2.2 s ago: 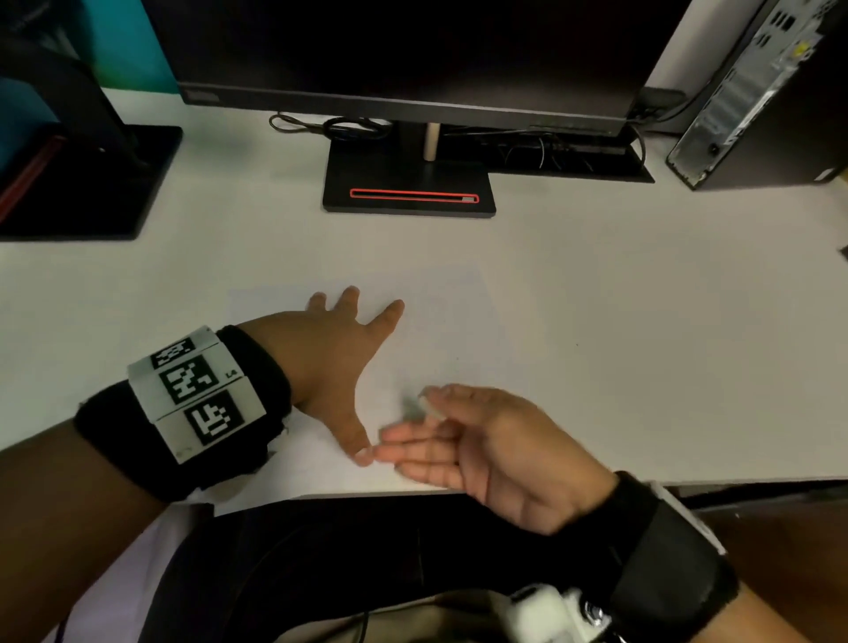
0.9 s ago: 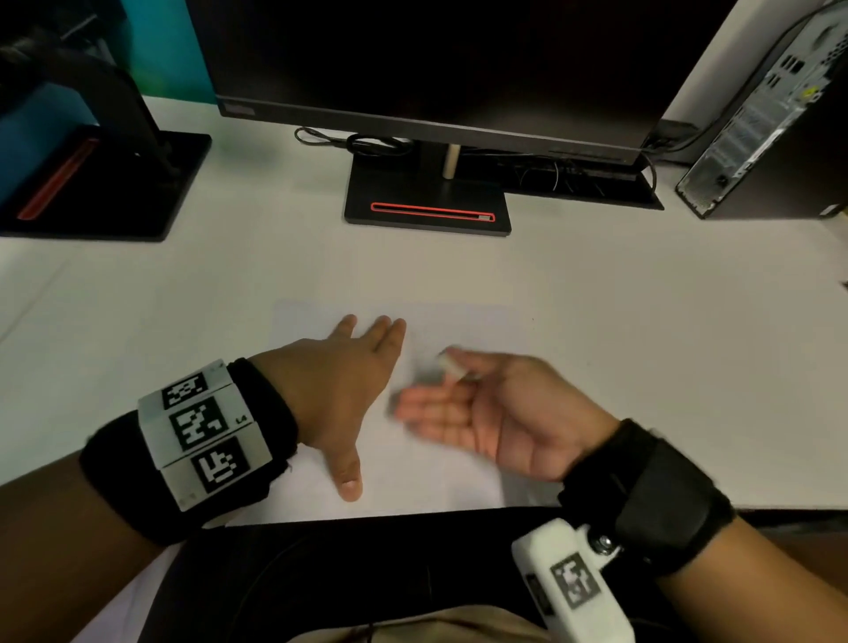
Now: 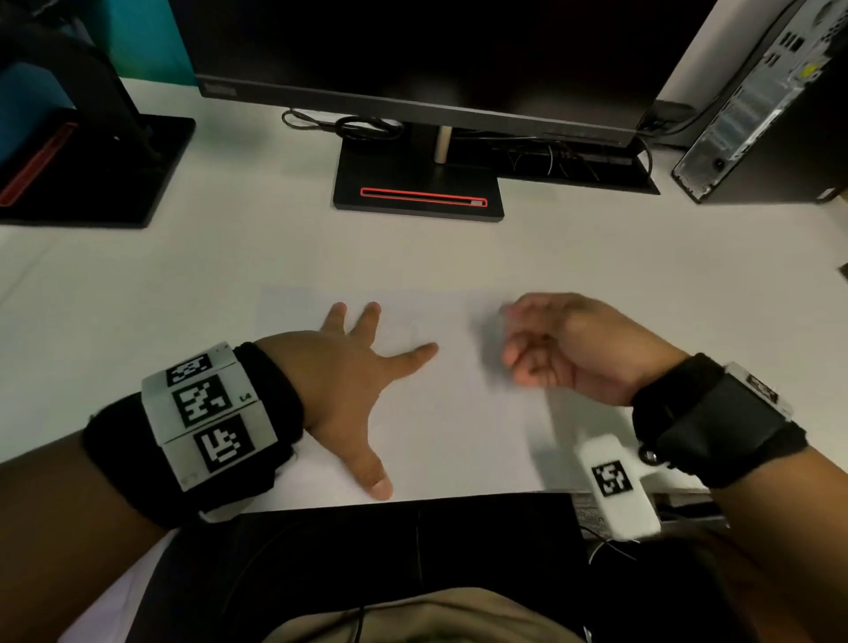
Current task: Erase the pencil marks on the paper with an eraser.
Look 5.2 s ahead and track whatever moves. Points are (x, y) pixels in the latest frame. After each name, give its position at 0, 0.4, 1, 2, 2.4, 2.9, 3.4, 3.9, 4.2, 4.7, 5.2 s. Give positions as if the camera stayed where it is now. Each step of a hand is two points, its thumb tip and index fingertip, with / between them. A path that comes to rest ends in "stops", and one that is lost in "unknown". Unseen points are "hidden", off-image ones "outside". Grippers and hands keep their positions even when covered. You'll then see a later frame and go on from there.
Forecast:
left hand: (377, 497)/(433, 342) (395, 484)/(436, 340) (394, 486)/(434, 342) (401, 477)/(432, 335) (400, 479)/(431, 335) (401, 477)/(430, 334) (401, 477)/(430, 335) (399, 478)/(414, 322) (396, 477)/(397, 317) stops
right hand: (504, 313)/(511, 331) (472, 378)/(502, 401) (462, 393)/(497, 419) (446, 363)/(482, 391) (436, 394)/(478, 415) (435, 378)/(474, 400) (437, 362)/(477, 383) (435, 348)/(475, 375) (432, 343)/(472, 367) (430, 343)/(472, 367) (434, 337)/(473, 361)

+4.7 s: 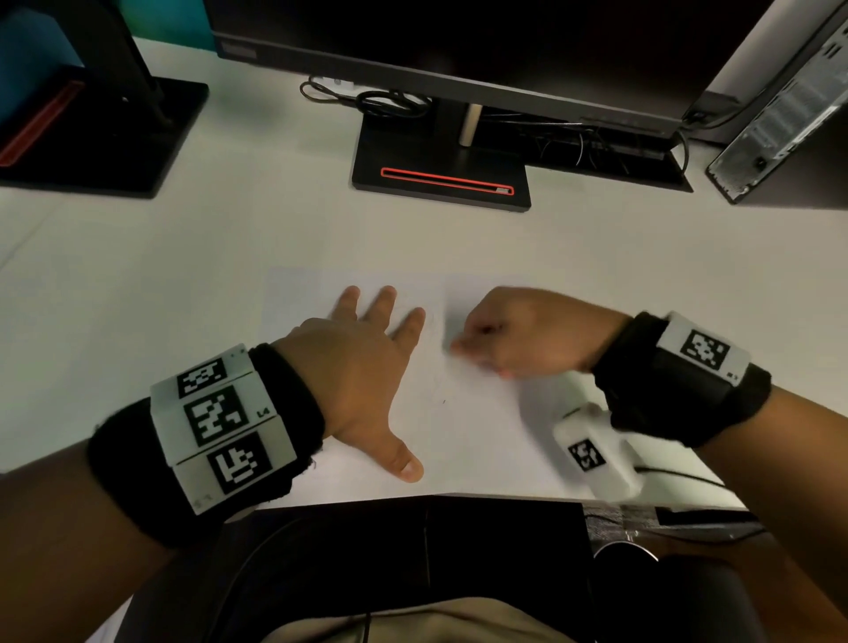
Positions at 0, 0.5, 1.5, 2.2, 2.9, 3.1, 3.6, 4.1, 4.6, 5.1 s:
left hand: (411, 481)/(419, 310) (411, 481)/(419, 310) (410, 481)/(417, 311) (411, 481)/(416, 310) (412, 481)/(417, 311) (412, 479)/(417, 310) (412, 479)/(417, 310) (412, 478)/(418, 309) (419, 403)/(405, 299) (422, 401)/(408, 285)
right hand: (451, 337)/(494, 366) (455, 331)/(496, 359) (461, 314)/(497, 345) (452, 321)/(491, 344) (454, 295)/(488, 323) (461, 288)/(490, 315) (451, 283)/(479, 308) (459, 268)/(491, 297) (459, 285)/(483, 317) (437, 287)/(466, 317)

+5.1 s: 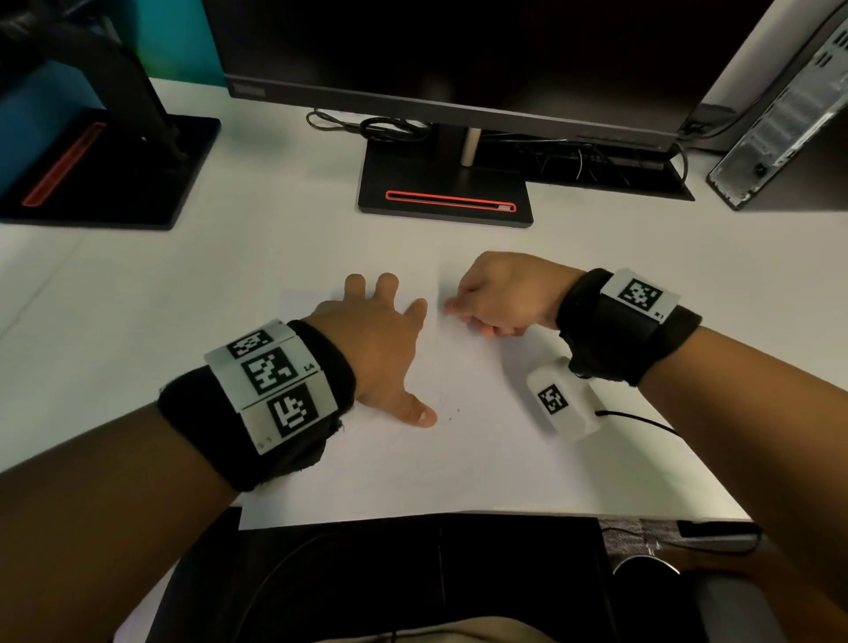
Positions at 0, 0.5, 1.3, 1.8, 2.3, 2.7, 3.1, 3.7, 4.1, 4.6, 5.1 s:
small white eraser: hidden hidden hidden (476, 308) (555, 260) (592, 277) (569, 312) (642, 285) (484, 436) hidden hidden
left hand: (433, 418)/(416, 304) (431, 419)/(415, 302) (431, 418)/(415, 305) (395, 442)/(418, 301) (386, 445)/(400, 300) (386, 443)/(413, 301) (368, 469)/(423, 317) (377, 474)/(442, 342) (415, 488)/(444, 331) (423, 472)/(434, 315) (431, 466)/(433, 310)
right hand: (443, 305)/(473, 334) (446, 310)/(485, 336) (445, 331)/(485, 352) (468, 300)/(477, 325) (554, 260)/(539, 278) (588, 277)/(575, 289) (567, 311)/(548, 325) (640, 283)/(626, 294) (485, 433)/(523, 470) (476, 428)/(512, 463) (472, 422)/(511, 461)

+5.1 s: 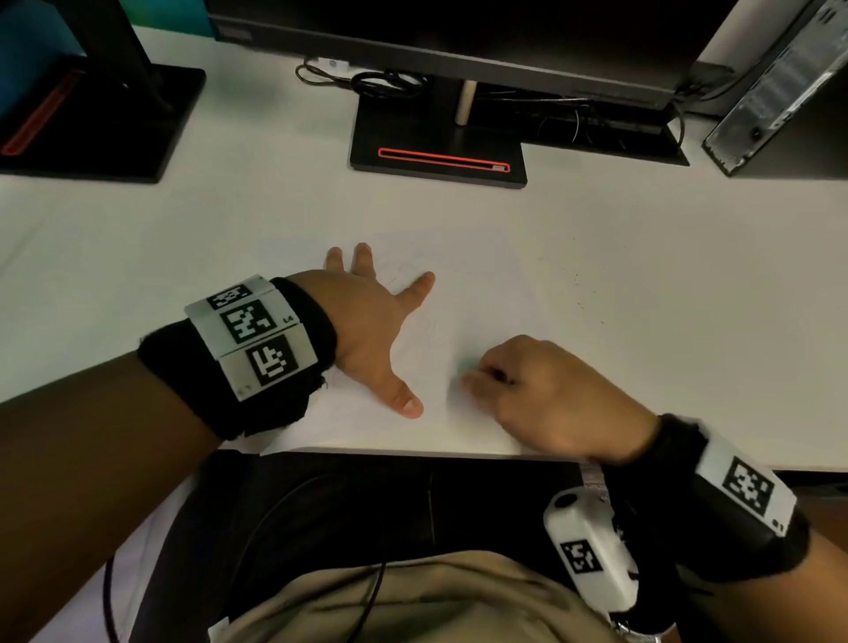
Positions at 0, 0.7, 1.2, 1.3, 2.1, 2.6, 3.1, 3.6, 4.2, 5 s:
small white eraser: hidden hidden hidden hidden hidden hidden hidden (419, 348) (436, 340) hidden
right hand: (461, 372)/(498, 408) (437, 394)/(477, 429) (456, 371)/(495, 403) (463, 369)/(502, 401) (460, 352)/(502, 382) (440, 362)/(483, 391) (431, 353)/(479, 377) (427, 332)/(470, 360) (438, 328)/(482, 354) (424, 318)/(469, 343)

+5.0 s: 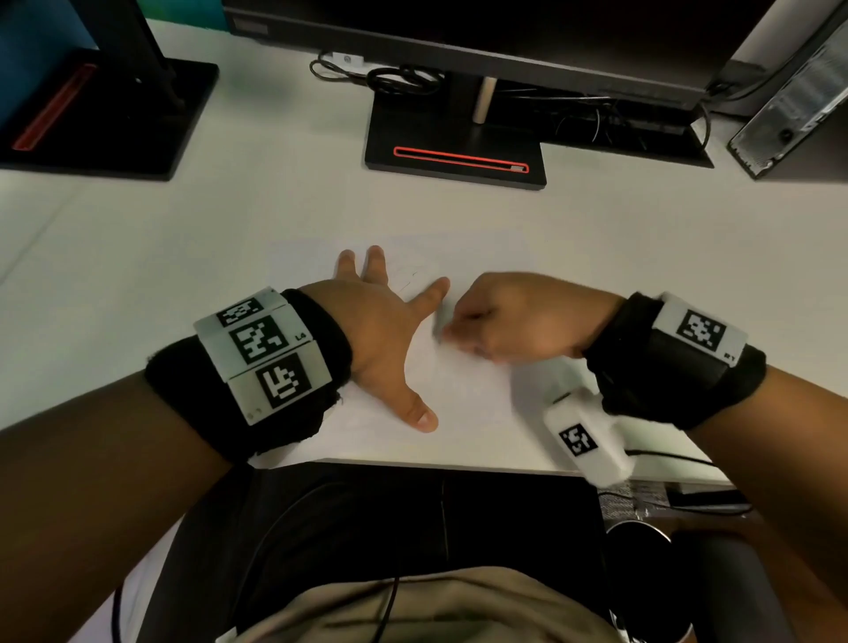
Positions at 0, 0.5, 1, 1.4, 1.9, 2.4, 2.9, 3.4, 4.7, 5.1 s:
left hand: (435, 427)/(442, 274) (432, 429)/(436, 271) (431, 428)/(404, 266) (431, 429)/(404, 266) (431, 432)/(404, 269) (429, 432)/(402, 270) (429, 432)/(402, 270) (430, 431)/(399, 268) (418, 357)/(395, 241) (417, 356)/(396, 240)
right hand: (440, 325)/(486, 351) (436, 321)/(478, 348) (438, 300)/(482, 328) (430, 307)/(474, 332) (428, 290)/(468, 317) (421, 278)/(461, 304) (429, 260)/(462, 285) (430, 245)/(461, 267) (416, 250)/(441, 281) (404, 252)/(432, 285)

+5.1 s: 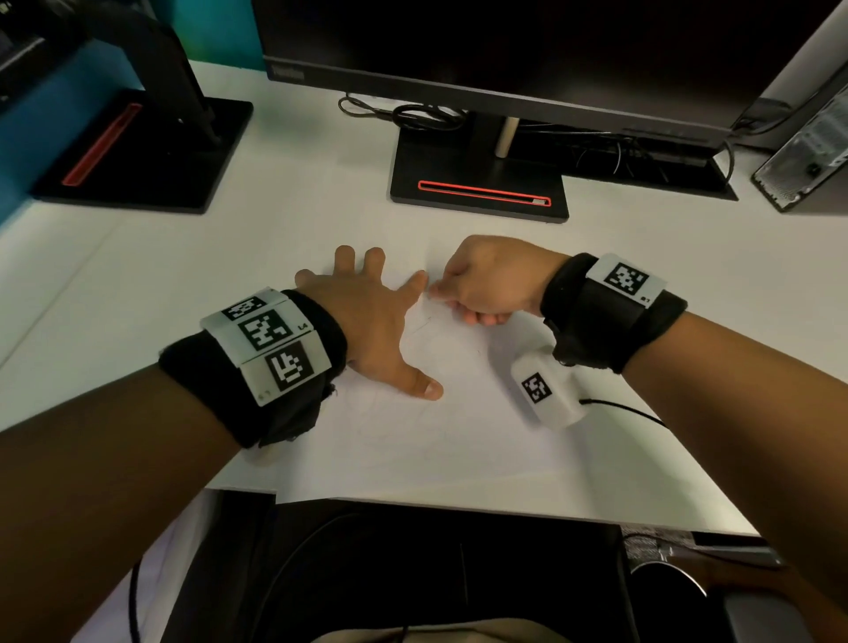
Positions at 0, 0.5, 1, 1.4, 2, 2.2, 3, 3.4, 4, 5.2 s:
small white eraser: hidden hidden hidden (581, 313) (618, 287) (425, 368) (618, 265) (527, 260) (488, 362) (481, 415)
white sheet of paper: (429, 377) (429, 377) (430, 375) (433, 382) (444, 393) (444, 393) (444, 393) (444, 393) (444, 374) (447, 360)
left hand: (441, 391)/(420, 273) (440, 392)/(421, 272) (439, 394)/(427, 294) (393, 447)/(414, 310) (398, 480)/(406, 312) (399, 480)/(394, 308) (396, 481)/(391, 308) (397, 482)/(390, 307) (419, 447)/(428, 308) (428, 448)/(463, 330)
right hand: (429, 286)/(456, 319) (437, 305)/(468, 335) (494, 315)/(516, 349) (571, 309)/(560, 331) (614, 288)/(605, 305) (431, 347)/(421, 395) (616, 268)/(608, 281) (521, 257)/(517, 277) (488, 365)/(523, 390) (481, 417)/(509, 419)

